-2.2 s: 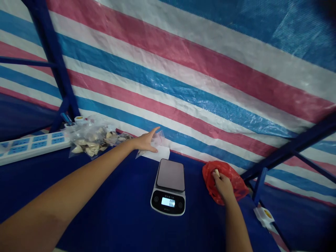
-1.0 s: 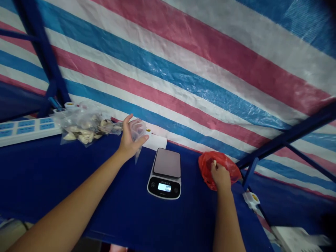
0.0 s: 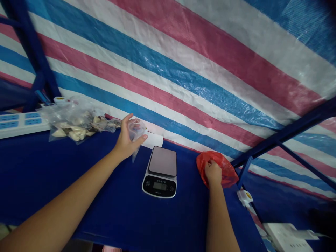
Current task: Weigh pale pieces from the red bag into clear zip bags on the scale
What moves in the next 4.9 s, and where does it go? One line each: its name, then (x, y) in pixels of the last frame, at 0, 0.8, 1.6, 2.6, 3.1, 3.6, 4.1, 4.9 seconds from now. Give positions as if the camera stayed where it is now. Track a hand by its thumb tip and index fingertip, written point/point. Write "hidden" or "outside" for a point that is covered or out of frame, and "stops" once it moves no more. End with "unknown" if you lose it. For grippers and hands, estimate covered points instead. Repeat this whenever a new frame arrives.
clear zip bag: (136, 134) (136, 134) (133, 134) (136, 134) (127, 128) (125, 131) (129, 133) (125, 135)
left hand: (146, 137)/(134, 115) (145, 136)/(133, 117) (144, 135)/(132, 117) (147, 137)/(136, 118) (135, 130)/(133, 109) (132, 128)/(127, 114) (137, 130)/(129, 115) (131, 127)/(125, 114)

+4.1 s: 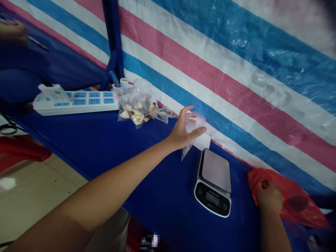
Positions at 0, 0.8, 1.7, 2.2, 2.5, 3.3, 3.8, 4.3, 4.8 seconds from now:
clear zip bag: (192, 130) (188, 132) (193, 134) (192, 133) (193, 134) (186, 138) (186, 136) (194, 139) (194, 141)
left hand: (206, 130)/(194, 108) (201, 126)/(190, 106) (202, 131)/(195, 109) (203, 131)/(193, 110) (204, 131)/(194, 110) (191, 122)/(183, 109) (192, 116)/(185, 105) (199, 120)/(192, 109) (200, 121)/(192, 110)
right hand: (258, 180)/(259, 183) (259, 180)/(259, 183) (261, 181)/(260, 183) (259, 180)/(257, 184) (260, 180)/(259, 185) (259, 180)/(259, 183) (261, 179)/(263, 184) (273, 181)/(275, 189) (282, 183)/(274, 189)

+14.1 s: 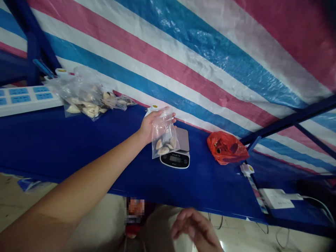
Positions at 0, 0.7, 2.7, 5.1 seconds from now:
clear zip bag: (164, 134) (216, 156) hidden (142, 131)
left hand: (162, 111)/(169, 109) (233, 155)/(236, 120) (207, 198)/(205, 195) (83, 83)/(66, 69)
right hand: (189, 234)/(176, 222) (215, 174)/(210, 169) unknown

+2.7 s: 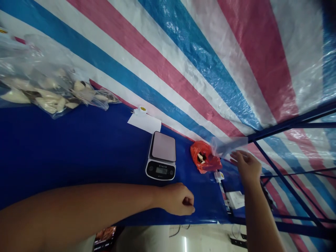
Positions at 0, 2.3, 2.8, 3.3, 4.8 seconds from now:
clear zip bag of pale pieces: (39, 87) (41, 87) (37, 79) (135, 156) (208, 181)
left hand: (193, 212)/(190, 209) (46, 64)/(13, 33) (42, 50)/(40, 55) (163, 136)/(155, 131) (215, 165)/(207, 166)

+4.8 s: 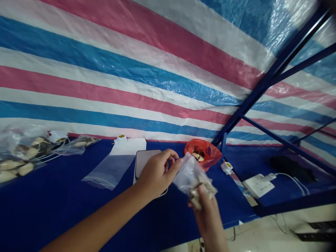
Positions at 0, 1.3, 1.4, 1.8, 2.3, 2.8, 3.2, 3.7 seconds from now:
red plastic bag: (203, 154) (196, 152) (197, 152) (195, 153) (196, 168) (191, 163) stops
clear zip bag of pale pieces: (194, 182) (205, 146) (206, 146) (204, 147) (203, 150) (196, 151) (197, 148) (202, 145)
left hand: (183, 165)/(180, 169) (208, 174)/(205, 161) (204, 172)/(200, 160) (201, 179)/(200, 175) (193, 157)/(198, 157) (183, 184)/(188, 171) (196, 230)/(204, 223) (193, 220)/(202, 213)
right hand: (199, 185)/(198, 183) (205, 147)/(207, 145) (205, 147)/(208, 145) (204, 149)/(204, 143) (201, 156)/(200, 152) (195, 151)/(199, 151) (198, 147)/(201, 150) (208, 141)/(208, 143)

